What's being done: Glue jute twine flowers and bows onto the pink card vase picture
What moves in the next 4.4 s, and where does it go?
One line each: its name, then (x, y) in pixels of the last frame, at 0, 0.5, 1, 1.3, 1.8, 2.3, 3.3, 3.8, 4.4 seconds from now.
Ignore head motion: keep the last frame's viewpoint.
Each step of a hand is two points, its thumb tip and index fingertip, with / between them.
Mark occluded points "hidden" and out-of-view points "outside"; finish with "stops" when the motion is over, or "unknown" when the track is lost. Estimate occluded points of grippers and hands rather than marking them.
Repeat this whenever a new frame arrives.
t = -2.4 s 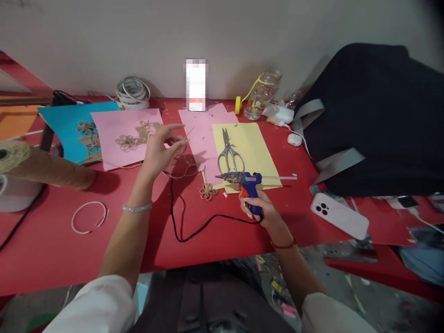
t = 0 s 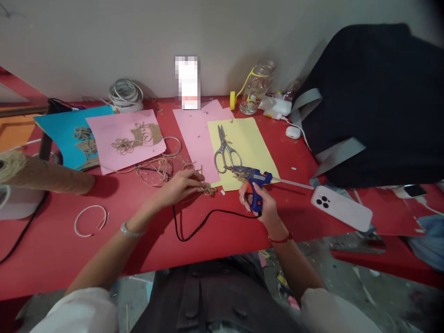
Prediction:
blue hot glue gun: (255, 179) (255, 179) (256, 180) (257, 180) (256, 179) (257, 180) (230, 186) stops
jute twine flower: (207, 189) (201, 166) (203, 168) (201, 166) (201, 165) (207, 168) (206, 184) stops
left hand: (203, 189)/(208, 188) (196, 163)/(200, 166) (196, 161)/(198, 167) (191, 155)/(196, 164) (194, 159)/(200, 160) (202, 170)/(208, 167) (205, 190)/(207, 176) stops
right hand: (254, 183)/(244, 194) (254, 183)/(245, 194) (255, 183)/(245, 194) (255, 183)/(245, 193) (255, 182)/(246, 193) (255, 185)/(246, 195) (224, 192)/(227, 200) (223, 193)/(229, 201) (224, 194)/(232, 203)

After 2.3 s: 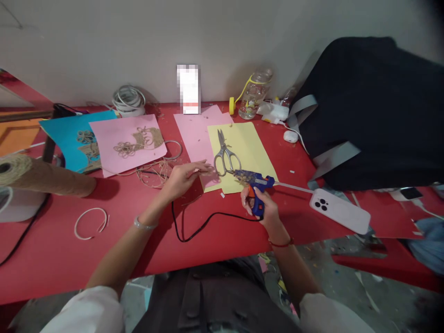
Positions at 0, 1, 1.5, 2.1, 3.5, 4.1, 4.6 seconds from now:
blue hot glue gun: (257, 182) (233, 189) (233, 191) (234, 191) (235, 192) (235, 191) (246, 188)
jute twine flower: (207, 171) (206, 187) stops
left hand: (202, 173)/(209, 170) (205, 192)/(207, 179) stops
right hand: (254, 188)/(246, 197) (224, 194)/(227, 203) (224, 195)/(229, 204) (224, 196)/(232, 206) (225, 197)/(230, 205) (226, 197)/(227, 203) (236, 195)/(239, 207)

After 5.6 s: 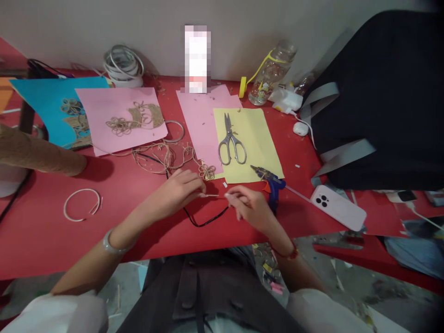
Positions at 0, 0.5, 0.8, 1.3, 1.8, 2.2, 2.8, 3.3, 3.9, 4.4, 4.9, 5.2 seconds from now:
jute twine flower: (207, 171) (208, 170) (208, 171) (208, 170) (208, 170) (208, 171) (211, 172) (211, 171) (211, 172) (217, 170) (211, 172) (211, 173)
short piece of jute twine: (215, 195) (219, 171) (216, 178) (213, 181) (214, 179) (214, 178) (217, 179) (217, 177) (218, 176) hidden hidden hidden
left hand: (203, 190)/(201, 192) (201, 175)/(204, 167) (206, 183)/(206, 168) (210, 188)/(212, 167) (209, 190)/(214, 170) (209, 190)/(213, 172) (216, 180)/(214, 180) (215, 178)/(212, 179) (217, 180)/(216, 176) (222, 173)/(218, 174) (214, 167)/(212, 170) (212, 166)/(208, 171)
right hand: (234, 197)/(233, 199) (224, 176)/(228, 187) (218, 179)/(221, 188) (214, 183)/(216, 189) (216, 180)/(219, 186) (218, 179)/(219, 183) (218, 180)/(222, 178) (218, 177)/(221, 180) (219, 178)/(219, 179) (221, 176)/(218, 176) (216, 175)/(217, 177) (216, 175)/(215, 177)

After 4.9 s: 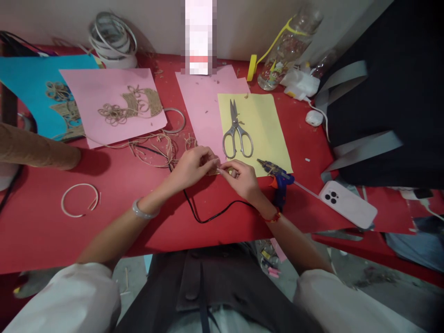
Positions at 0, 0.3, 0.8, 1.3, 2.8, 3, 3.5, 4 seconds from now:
left hand: (218, 161)/(215, 164) (216, 160)/(211, 165) (215, 163)/(211, 168) (214, 163)/(211, 167) (209, 169)/(213, 168) stops
right hand: (219, 170)/(220, 171) (219, 169)/(218, 171) (219, 171)/(218, 169) (219, 170)/(217, 169) (218, 171)/(214, 169) stops

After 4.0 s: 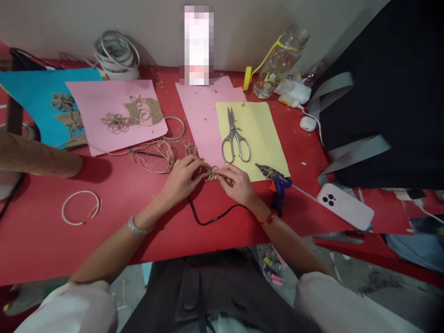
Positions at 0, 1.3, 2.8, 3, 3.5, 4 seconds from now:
jute twine flower: (210, 173) (203, 156) (215, 124) (215, 126) (216, 128) (213, 134)
left hand: (207, 173)/(209, 167) (199, 158)/(202, 159) (218, 130)/(217, 140) (213, 131)/(211, 141) (213, 136)/(214, 137) (209, 129)/(208, 134)
right hand: (219, 176)/(211, 173) (248, 159)/(242, 161) (224, 113)/(222, 122) (227, 111)/(222, 125) (214, 127)/(213, 128) (216, 127)/(216, 134)

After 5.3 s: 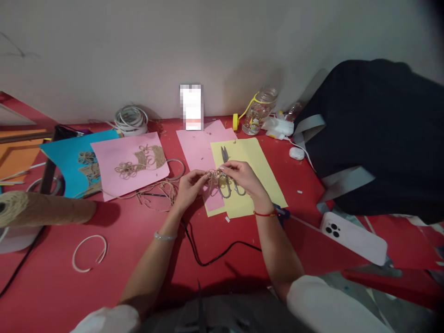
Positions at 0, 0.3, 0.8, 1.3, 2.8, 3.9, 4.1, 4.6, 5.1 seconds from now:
jute twine flower: (216, 179) (215, 178) (213, 169) (213, 169) (214, 171) stops
right hand: (220, 167)/(219, 170) (227, 158)/(222, 168) (230, 153)/(223, 159) (217, 171)/(217, 158) (219, 173)/(225, 162) (218, 174)/(224, 161) (219, 173)/(225, 162) (218, 175)/(224, 161) (222, 169)/(226, 159)

